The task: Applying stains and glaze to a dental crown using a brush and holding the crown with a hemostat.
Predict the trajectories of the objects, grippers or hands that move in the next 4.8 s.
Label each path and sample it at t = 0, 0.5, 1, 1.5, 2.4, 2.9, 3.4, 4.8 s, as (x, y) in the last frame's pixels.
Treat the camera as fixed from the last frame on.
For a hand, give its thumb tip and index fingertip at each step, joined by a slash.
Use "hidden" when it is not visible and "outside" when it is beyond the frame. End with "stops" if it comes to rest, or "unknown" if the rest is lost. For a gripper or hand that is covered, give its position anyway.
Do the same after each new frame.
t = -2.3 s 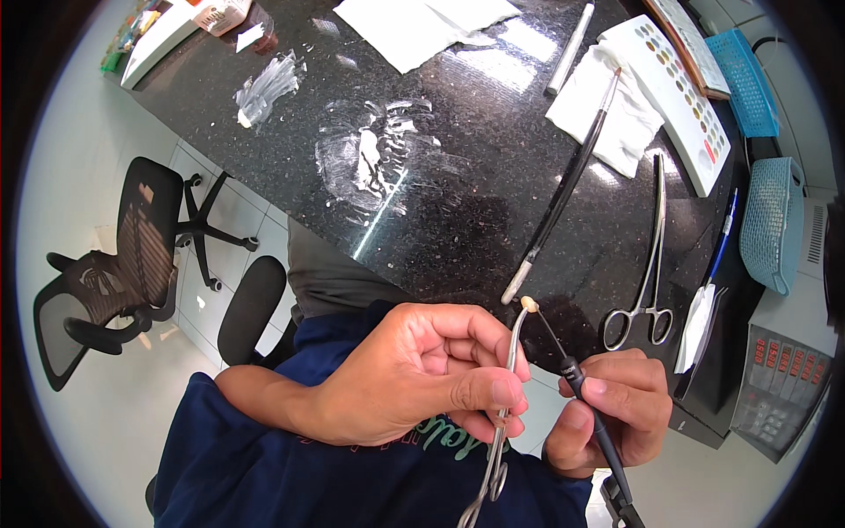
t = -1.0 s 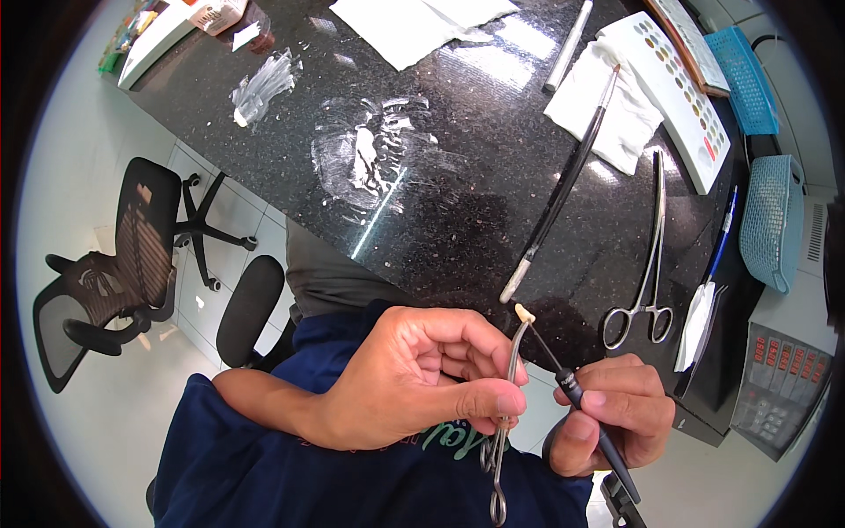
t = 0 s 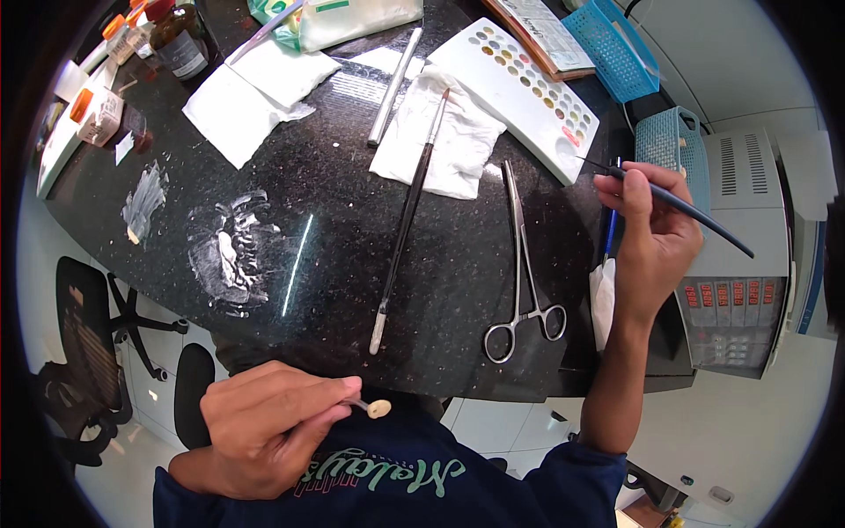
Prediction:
steel hemostat: (346, 400) (336, 395) (370, 401) (356, 388) (355, 386) (355, 385) (347, 395) (333, 398)
ivory dental crown: (379, 409) (367, 404) (411, 405) (390, 385) (390, 381) (390, 379) (372, 393) (359, 401)
fine-tipped brush with dark blue-gray handle: (667, 198) (656, 192) (715, 286) (495, 438) (480, 444) (481, 441) (666, 94) (708, 117)
left hand: (342, 403)/(351, 378) (335, 397)/(338, 369) (348, 397)/(351, 371) (336, 390)/(337, 368) unknown
right hand: (633, 169)/(629, 168) (615, 163)/(613, 162) (727, 288)/(715, 248) (459, 429)/(475, 410) (440, 424)/(455, 413) (441, 431)/(457, 414) (603, 58)/(597, 54) (636, 75)/(632, 76)

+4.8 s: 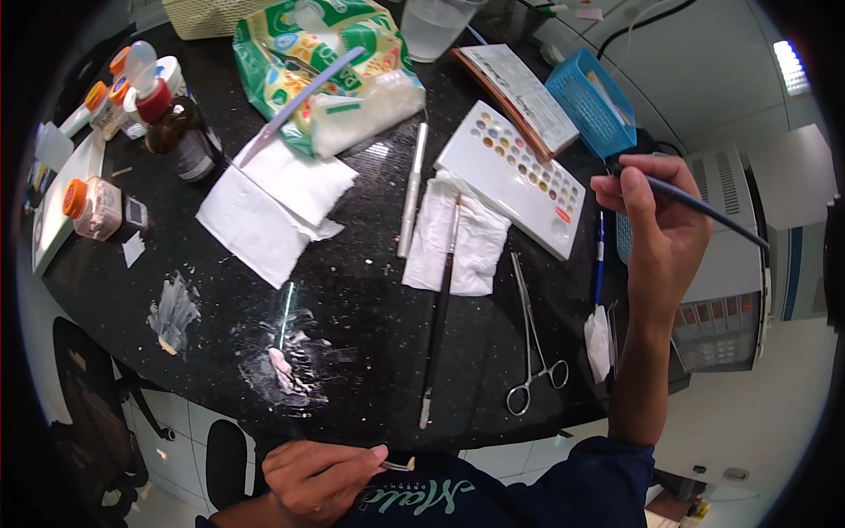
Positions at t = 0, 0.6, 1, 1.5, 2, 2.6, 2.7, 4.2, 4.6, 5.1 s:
steel hemostat: (388, 465) (381, 469) (382, 471) (381, 471) (384, 471) (404, 457) stops
ivory dental crown: (411, 463) (400, 469) (401, 470) (401, 470) (403, 469) (434, 451) (429, 450) (431, 450) (429, 447) (427, 443)
fine-tipped brush with dark blue-gray handle: (687, 199) (635, 272) (637, 272) (633, 272) (634, 270) (580, 459) (555, 465) (506, 483) stops
left hand: (375, 467)/(377, 454) (367, 462)/(370, 453) (367, 464)/(372, 453) (367, 464)/(371, 453) (367, 465)/(374, 453) (385, 461)/(389, 441) (384, 460)/(389, 442) stops
right hand: (626, 168)/(622, 164) (590, 248)/(588, 241) (592, 248)/(592, 241) (590, 248)/(589, 241) (592, 247)/(591, 239) (577, 467)/(587, 432) (539, 475)/(557, 448) (471, 480)/(483, 470) (473, 475)/(485, 465) (478, 474)/(492, 468)

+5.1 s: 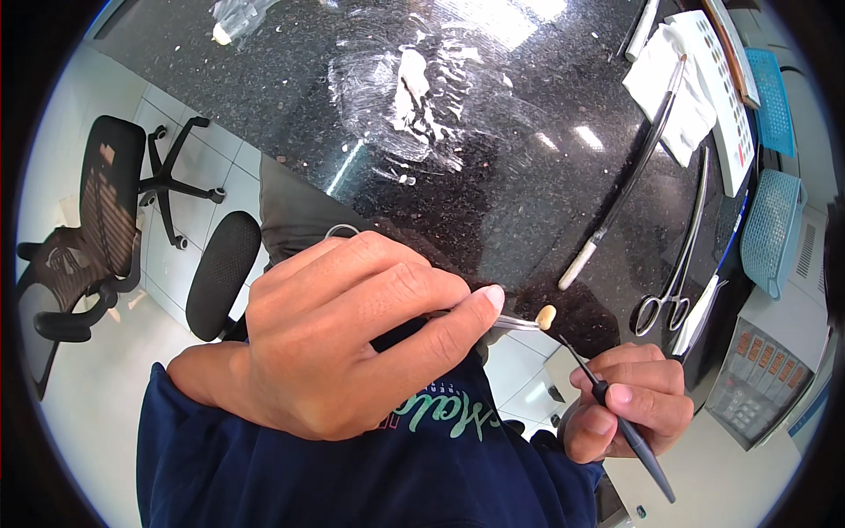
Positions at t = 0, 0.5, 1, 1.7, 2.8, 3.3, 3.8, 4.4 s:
steel hemostat: (504, 322) (504, 316) (503, 314) (504, 314) (498, 324) (501, 392) (506, 384) (399, 331)
ivory dental crown: (545, 317) (544, 309) (546, 311) (547, 313) (547, 328) (530, 258) (532, 246) (420, 283)
fine-tipped brush with dark blue-gray handle: (619, 417) (599, 413) (606, 415) (603, 416) (610, 424) (616, 399) (605, 385) hidden
left hand: (445, 323)/(486, 293) (444, 323)/(487, 290) (448, 319)/(483, 289) (450, 314)/(484, 288) (462, 331)/(491, 294) (514, 359)/(517, 334) (518, 353)/(523, 329) (408, 395)/(430, 369)
right hand: (572, 393)/(613, 390) (574, 389)/(599, 378) (560, 385)/(599, 382) (572, 391)/(598, 379) (563, 412)/(606, 402) (562, 367)/(620, 362) (546, 354)/(602, 341) unknown

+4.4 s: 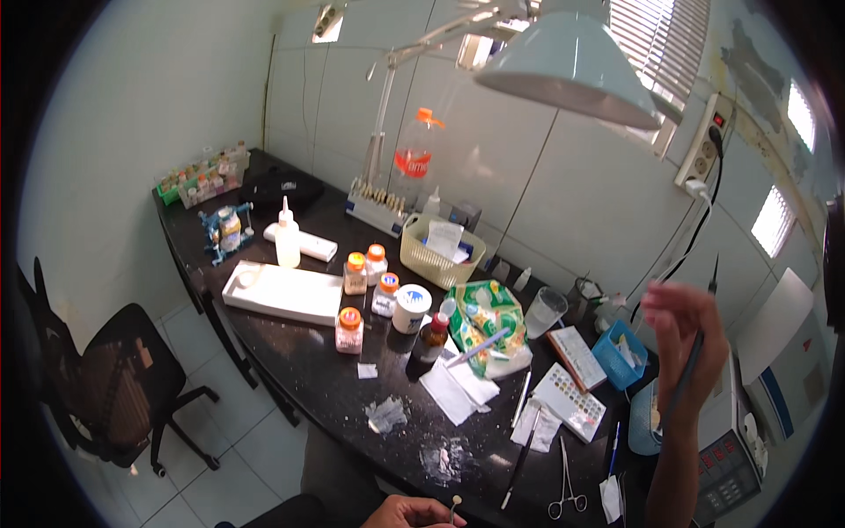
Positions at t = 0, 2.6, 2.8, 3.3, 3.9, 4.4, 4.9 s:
steel hemostat: (452, 515) (458, 526) outside outside outside (444, 513) (448, 511)
ivory dental crown: (457, 500) (445, 500) (424, 509) (409, 518) (428, 520) (456, 509) (460, 507)
fine-tipped brush with dark blue-gray handle: (695, 354) hidden (661, 423) (627, 441) (641, 439) (527, 516) (512, 517)
left hand: outside (449, 514)/(457, 509) (436, 522)/(445, 515) (426, 516)/(420, 522) (444, 524)/(445, 522) (442, 516)/(445, 507) (445, 515)/(446, 505)

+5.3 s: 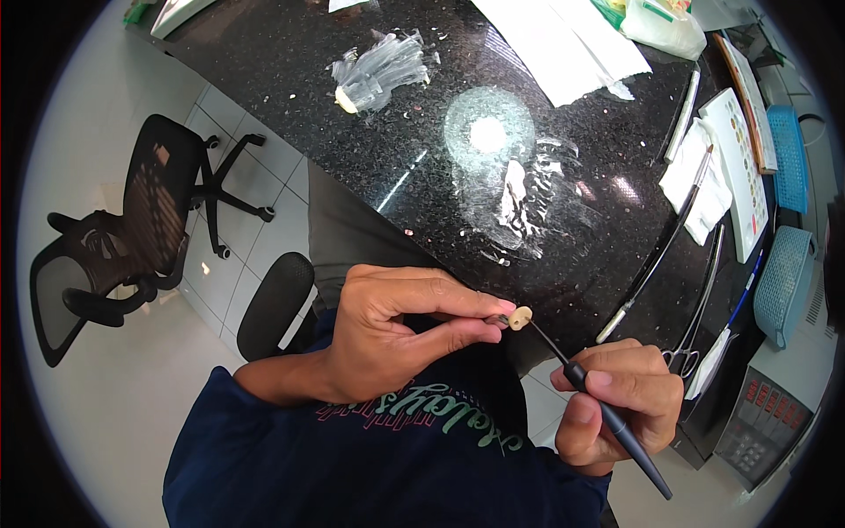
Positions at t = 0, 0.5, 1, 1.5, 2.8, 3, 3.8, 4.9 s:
steel hemostat: (496, 319) (452, 313) hidden hidden (503, 312) (502, 313) hidden (501, 316)
ivory dental crown: (520, 318) (464, 311) (454, 316) (459, 317) (530, 307) (529, 308) hidden (528, 315)
fine-tipped brush with dark blue-gray handle: (603, 408) (801, 353) (781, 314) (780, 310) (616, 398) stops
left hand: (490, 326)/(497, 308) (466, 318)/(474, 304) (464, 318)/(465, 312) (470, 320)/(468, 309) (491, 329)/(502, 305) (492, 328)/(501, 307) unknown
right hand: (556, 387)/(593, 377) (801, 327)/(803, 311) (766, 272)/(767, 270) (768, 271)/(769, 269) (573, 377)/(610, 364) (572, 377)/(607, 366) (563, 381)/(604, 367) (573, 400)/(612, 382)

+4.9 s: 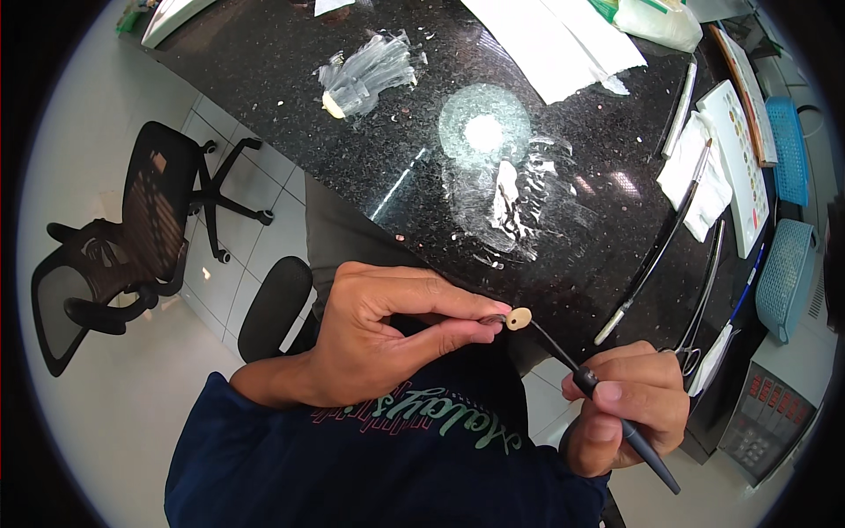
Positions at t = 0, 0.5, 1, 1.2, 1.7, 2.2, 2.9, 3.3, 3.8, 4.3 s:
steel hemostat: (492, 319) (492, 318) (492, 317) (492, 317) (492, 318) (491, 318) (489, 319) (489, 318) (474, 372) (470, 371)
ivory dental crown: (519, 318) (518, 316) (519, 316) (520, 316) (518, 317) (517, 317) (515, 317) (515, 315) (511, 283) (509, 278)
fine-tipped brush with dark blue-gray handle: (610, 407) (596, 409) (596, 411) (593, 410) (597, 406) (593, 410) (599, 407) (598, 403) (607, 390) (593, 386)
right hand: (565, 403)/(603, 386) (553, 394)/(586, 382) (556, 394)/(589, 385) (557, 393)/(588, 384) (561, 392)/(589, 384) (557, 398)/(587, 387) (560, 391)/(592, 382) (561, 388)/(593, 378) (568, 392)/(611, 374) (545, 380)/(588, 362)

